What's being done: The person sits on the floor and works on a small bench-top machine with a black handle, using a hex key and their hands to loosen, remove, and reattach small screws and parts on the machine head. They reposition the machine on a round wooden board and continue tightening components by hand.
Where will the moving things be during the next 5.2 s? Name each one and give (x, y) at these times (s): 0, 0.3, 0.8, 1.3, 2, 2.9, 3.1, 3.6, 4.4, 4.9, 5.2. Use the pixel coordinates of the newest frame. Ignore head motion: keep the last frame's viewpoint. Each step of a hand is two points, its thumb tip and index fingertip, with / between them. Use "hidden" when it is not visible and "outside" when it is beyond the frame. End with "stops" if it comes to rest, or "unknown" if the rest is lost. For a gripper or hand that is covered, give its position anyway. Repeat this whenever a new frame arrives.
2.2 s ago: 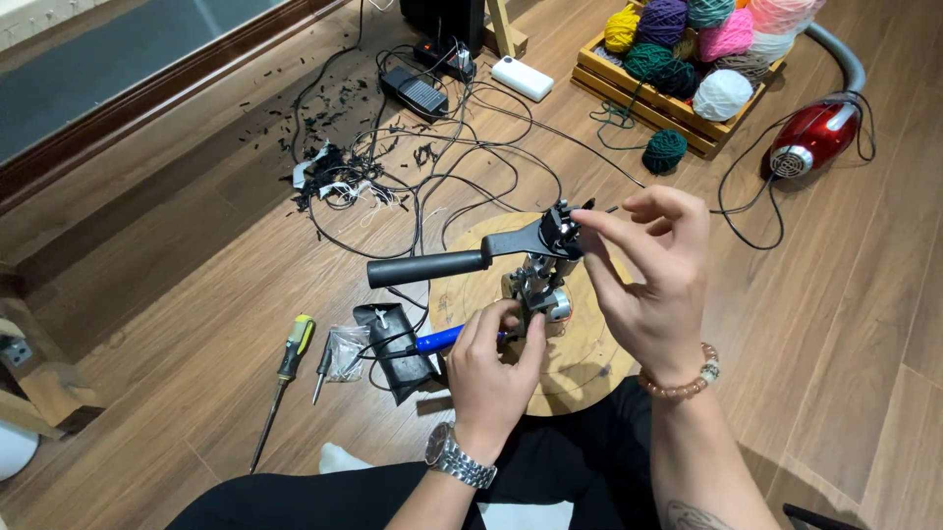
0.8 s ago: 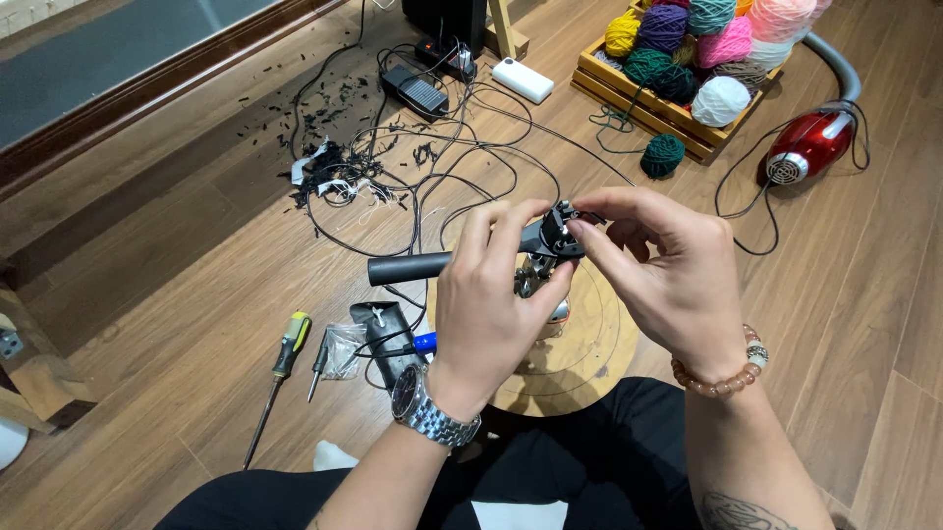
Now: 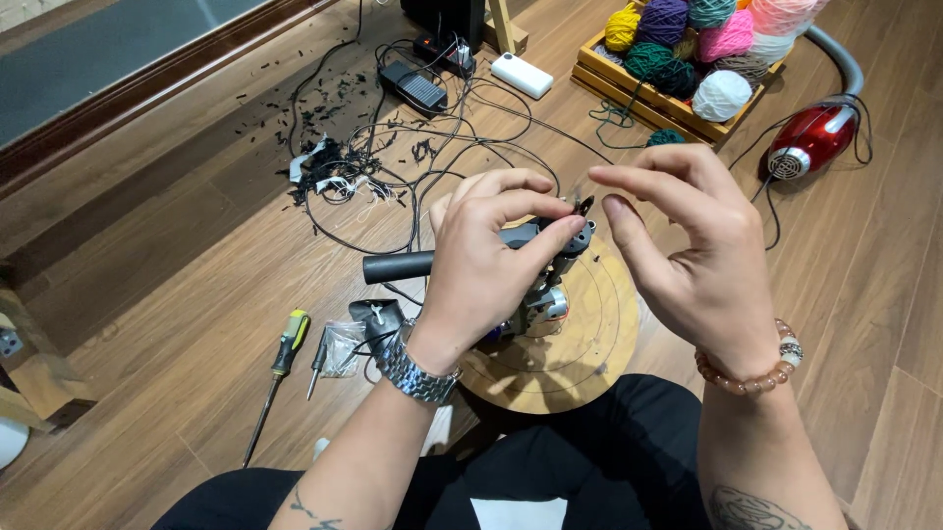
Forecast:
black hex key: (576, 197) (578, 206) (573, 205) (574, 210) (572, 209) (576, 195) (572, 196) (553, 169) (536, 167) stops
left hand: (580, 224)/(575, 218) (583, 219)/(568, 221) (582, 222)/(574, 218) (575, 228)/(572, 208) (578, 225)/(576, 205) (572, 217)/(583, 207) (579, 217)/(576, 212) (564, 184)/(561, 182) (547, 186)/(546, 180) stops
right hand: (609, 197)/(594, 170) (596, 205)/(581, 185) (606, 194)/(599, 174) (582, 211)/(571, 200) (580, 215)/(567, 192) (574, 209)/(575, 189) (634, 173)/(628, 159) (568, 243)/(573, 236) (559, 243)/(561, 236) (550, 240)/(569, 246) (551, 244)/(569, 246)

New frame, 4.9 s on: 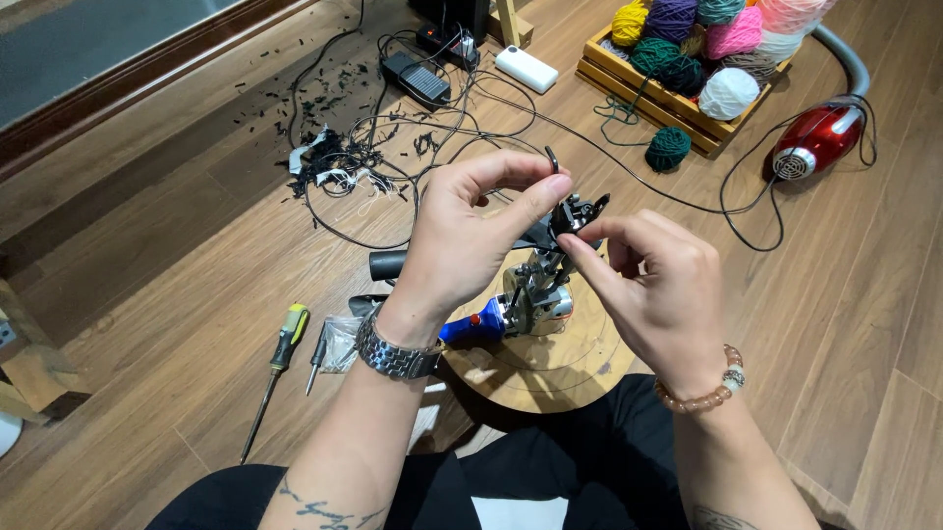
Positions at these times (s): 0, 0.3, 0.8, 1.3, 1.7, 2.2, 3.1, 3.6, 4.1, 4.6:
tufting machine with black handle: (542, 272) (543, 273) (543, 273) (543, 273) (544, 272) (558, 268) (558, 268) (547, 271) (544, 289) (520, 300)
black hex key: (554, 165) (556, 166) (557, 169) (560, 175) (559, 176) (531, 295) (607, 304) (574, 287) (572, 326) (582, 314)
small black screw: hidden hidden (573, 236) (572, 236) (617, 229) (613, 260) (622, 270) stops
left hand: (566, 185)/(561, 179) (567, 188)/(563, 178) (567, 190)/(564, 180) (570, 198)/(570, 189) (569, 199)/(565, 191) (533, 321)/(533, 306) (595, 334)/(589, 317) (558, 293)/(530, 249) (530, 305)/(526, 287) (496, 304)/(517, 276)
right hand: (564, 240)/(583, 246) (565, 243)/(584, 246) (577, 245)/(574, 244) (563, 245)/(580, 244) (622, 231)/(626, 221) (618, 262)/(612, 258) (594, 325)/(594, 308) (581, 276)/(570, 284) (577, 315)/(571, 328) (547, 356)/(538, 375)

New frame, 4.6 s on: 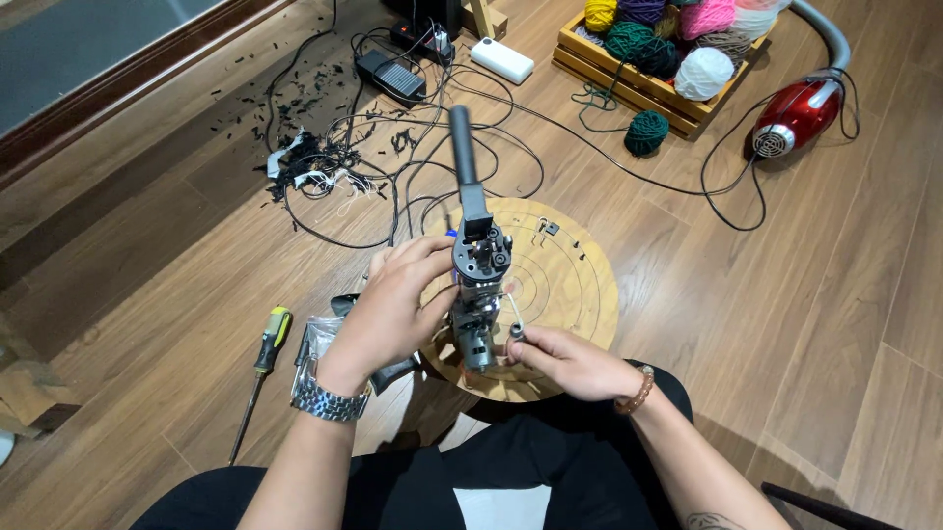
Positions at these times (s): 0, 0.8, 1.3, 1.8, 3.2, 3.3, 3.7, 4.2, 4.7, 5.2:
black hex key: (541, 302) (546, 269) (504, 261) (495, 260) (498, 266) (498, 268) (492, 278) (498, 286) (494, 288) (485, 281)
left hand: (453, 296)/(473, 268) (516, 336)/(438, 272) (493, 308)/(452, 278) stops
right hand: (511, 345)/(504, 365) (549, 287)/(529, 249) (503, 285)/(513, 280) (495, 279)/(516, 284) (507, 296)/(496, 267) (505, 298)/(492, 267) (482, 302)/(496, 308) (491, 300)/(488, 284) (473, 313)/(474, 278) (476, 305)/(469, 256)

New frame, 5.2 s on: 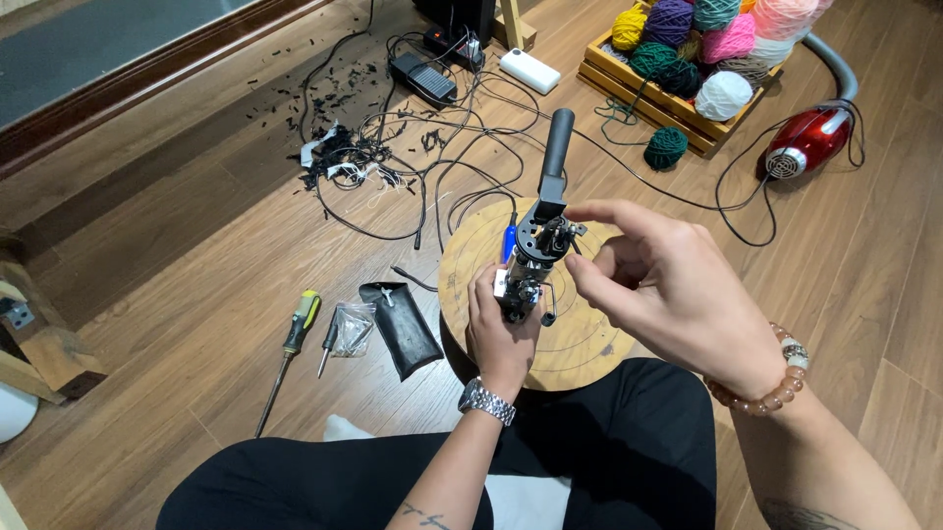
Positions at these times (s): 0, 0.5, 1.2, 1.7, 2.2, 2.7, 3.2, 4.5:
tufting machine with black handle: (529, 269) (529, 270) (529, 268) (524, 274) (524, 274) (524, 274) (529, 261) (595, 204)
round wooden board: (541, 293) (541, 293) (541, 293) (541, 293) (541, 293) (538, 296) (542, 280) (556, 225)
left hand: (542, 294)/(501, 265) (544, 295)/(502, 267) (545, 310)/(495, 257) (438, 310)/(428, 297) (402, 327)/(397, 319) (449, 314)/(433, 295) (454, 302)/(435, 281) (406, 301)/(399, 288)
right hand: (567, 267)/(558, 226) (579, 263)/(564, 263) (560, 376)/(557, 381) (477, 422)/(494, 406) (416, 341)/(454, 362) (534, 399)/(530, 399) (614, 315)/(624, 321) (633, 220)/(627, 219)

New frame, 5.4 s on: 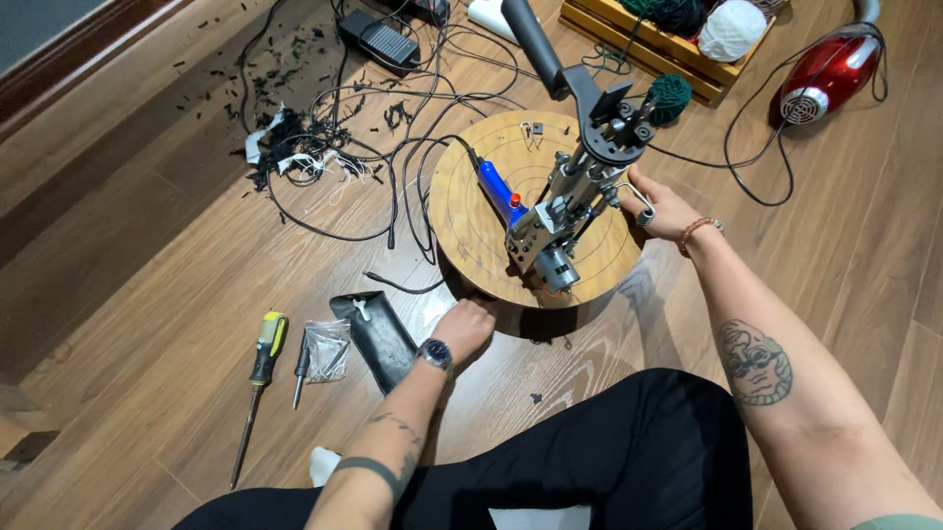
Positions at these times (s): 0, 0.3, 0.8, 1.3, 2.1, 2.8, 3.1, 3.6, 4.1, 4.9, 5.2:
tufting machine with black handle: (581, 188) (568, 191) (535, 221) (490, 274) (466, 363) (466, 363) (460, 360) (461, 353) (458, 353) (456, 345) (458, 359)
round wooden board: (538, 209) (539, 212) (539, 240) (526, 282) (508, 333) stops
black hex key: hidden (437, 288) (416, 266) (399, 284) (365, 299) (513, 389) (516, 365) (513, 370) (514, 359) (533, 374) (520, 379)
left hand: (487, 326)/(484, 329) (433, 300)/(435, 298) (411, 264)/(411, 261) (391, 282)/(390, 281) (361, 299)/(359, 286) (450, 389)/(455, 359) (498, 396)/(451, 326) (499, 378)/(434, 309) (500, 384)/(439, 314) (507, 383)/(442, 270) (494, 455)/(418, 283)
right hand: (615, 200)/(623, 169) (618, 206)/(629, 174) (614, 253)/(646, 206) (599, 311)/(629, 264) (600, 316)/(617, 269) (523, 420)/(517, 399) (526, 403)/(520, 376) (511, 405)/(522, 388) (511, 392)/(521, 378) (525, 415)/(486, 357) (523, 413)/(481, 365)

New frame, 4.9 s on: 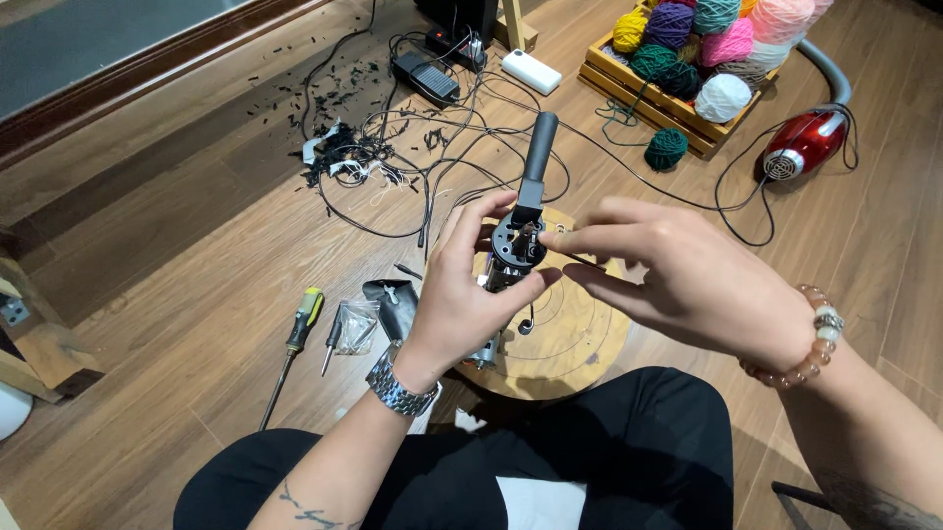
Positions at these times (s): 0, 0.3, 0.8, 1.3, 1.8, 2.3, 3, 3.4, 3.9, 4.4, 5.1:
black hex key: (575, 258) (569, 253) (572, 259) (569, 252) (562, 240) (562, 231) (562, 216) (561, 216) (566, 223) (565, 225) (562, 208)
left hand: (554, 271)/(517, 194) (537, 331)/(488, 216) (516, 330)/(469, 268) (517, 321)/(462, 280) (518, 322)/(464, 277) (521, 314)/(463, 274) (521, 314)/(463, 274) (520, 317)/(458, 274) (515, 320)/(464, 277) stops
right hand: (568, 284)/(543, 248) (570, 273)/(542, 247) (575, 269)/(547, 243) (602, 251)/(543, 240) (583, 220)/(571, 210) (575, 242)/(563, 219) (579, 231)/(568, 213) (578, 242)/(564, 215) (596, 221)/(551, 195) (604, 225)/(535, 200) (582, 168)/(554, 185)

